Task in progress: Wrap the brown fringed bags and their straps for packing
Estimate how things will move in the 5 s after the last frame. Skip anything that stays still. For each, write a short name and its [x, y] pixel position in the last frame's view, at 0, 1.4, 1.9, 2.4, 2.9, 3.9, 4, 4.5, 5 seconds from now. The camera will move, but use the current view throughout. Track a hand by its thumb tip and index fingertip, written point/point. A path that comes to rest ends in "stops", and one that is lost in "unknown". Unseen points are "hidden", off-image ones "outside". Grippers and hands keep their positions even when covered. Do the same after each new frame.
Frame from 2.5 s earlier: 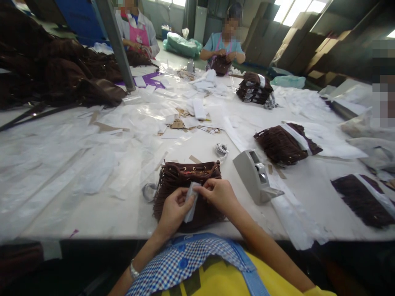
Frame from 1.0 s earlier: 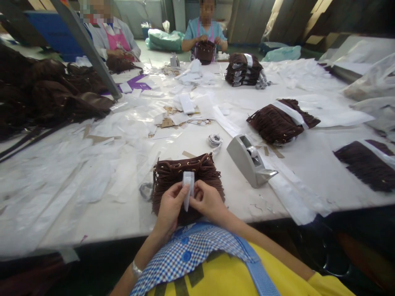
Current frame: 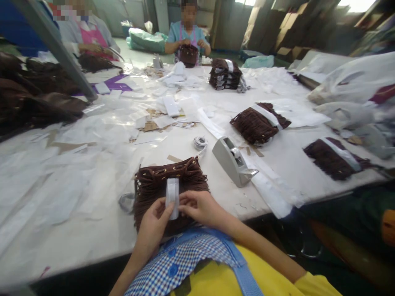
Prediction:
brown fringed bag: [172, 193] [172, 193] [172, 193] [172, 193] [172, 193] [173, 197] [173, 196] [171, 189] [170, 185]
folded white paper wrap: [172, 197] [173, 196] [167, 197] [167, 199] [167, 199] [166, 186] stops
left hand: [175, 203]/[175, 199] [175, 203]/[171, 198] [174, 203]/[171, 200] [173, 205]/[171, 201] [171, 205]/[170, 199] [140, 216]/[146, 206] [122, 218]/[130, 210] [146, 217]/[159, 207] [145, 224]/[161, 207]
right hand: [181, 204]/[180, 201] [227, 190]/[226, 192] [170, 198]/[177, 204] [169, 198]/[181, 204] [174, 195]/[180, 194] [195, 197]/[189, 193] [202, 189]/[197, 187] [189, 212]/[181, 206] [214, 193]/[198, 191]

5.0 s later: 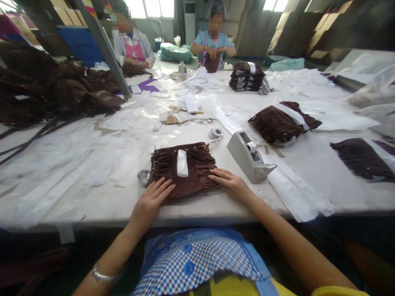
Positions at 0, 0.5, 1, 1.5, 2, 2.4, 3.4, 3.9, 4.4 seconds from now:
brown fringed bag: [184, 171] [185, 170] [185, 177] [185, 179] [186, 173] [184, 166] [184, 180] [185, 178] [185, 174]
coiled paper-wrapped strap: [215, 134] [215, 134] [214, 132] [194, 127] [190, 138] [186, 149] hidden hidden hidden
left hand: [159, 197]/[175, 185] [184, 177]/[187, 164] [180, 150]/[182, 144] [185, 158]/[190, 156] [186, 150]/[187, 153] [188, 153]/[189, 156] [183, 151]/[182, 153] [188, 175]/[185, 153] [178, 193]/[181, 172]
right hand: [225, 182]/[210, 176] [206, 183]/[201, 177] [210, 135]/[217, 131] [198, 135]/[192, 118] [185, 149]/[183, 155] [177, 144]/[175, 153] [193, 161]/[186, 159] [192, 173]/[193, 151] [201, 196]/[192, 179]

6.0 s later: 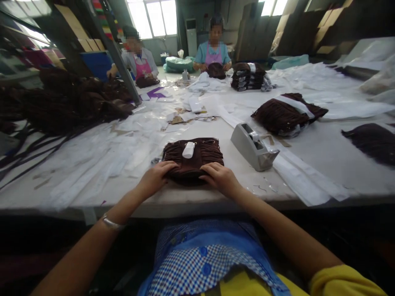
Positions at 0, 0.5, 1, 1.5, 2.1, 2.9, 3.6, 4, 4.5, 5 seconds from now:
left hand: [168, 177]/[180, 167] [183, 175]/[186, 167] [194, 176]/[197, 172] [195, 171]/[202, 170] [191, 173]/[200, 175] [193, 179]/[203, 168] [195, 192]/[202, 188] [199, 174]/[204, 166] [198, 175]/[206, 166] [200, 176]/[208, 165]
right hand: [200, 177]/[200, 171] [201, 173]/[200, 165] [209, 178]/[203, 175] [189, 196]/[192, 181] [197, 186]/[202, 183] [212, 174]/[207, 174] [204, 171]/[199, 161] [207, 170]/[200, 159] unknown

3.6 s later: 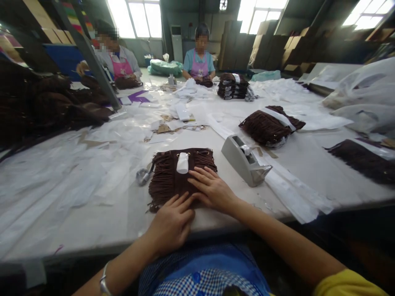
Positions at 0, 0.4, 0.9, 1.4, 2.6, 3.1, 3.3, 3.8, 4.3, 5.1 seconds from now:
long white tissue strip: hidden hidden hidden hidden [294, 189] [287, 181] [293, 175] [248, 147] [212, 168] [197, 181]
left hand: [187, 222]/[195, 216] [191, 197]/[196, 187] [189, 198]/[198, 187] [192, 199]/[200, 186] unknown

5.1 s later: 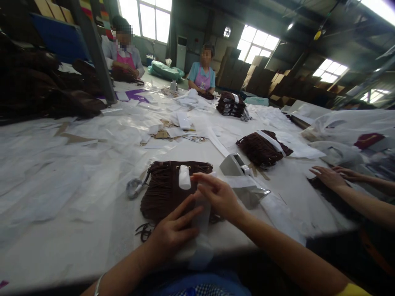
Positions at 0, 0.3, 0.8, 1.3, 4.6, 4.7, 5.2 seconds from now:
brown fringed bag: [179, 194] [179, 194] [179, 194] [182, 191] [189, 175] [191, 178] [192, 184]
long white tissue strip: [202, 201] [196, 181] [184, 184] [184, 189] [189, 183] [191, 186] [192, 191]
left hand: [193, 231]/[198, 233] [190, 233]/[194, 233] [183, 214]/[185, 217] [181, 224]/[190, 221] [179, 193]/[193, 183] [181, 197]/[195, 187] [184, 210]/[197, 197]
right hand: [199, 187]/[194, 176] [191, 158]/[178, 151] [178, 155]/[171, 151] [174, 156]/[170, 157] [193, 214]/[192, 211] [194, 221]/[196, 221] [196, 267]/[198, 282]

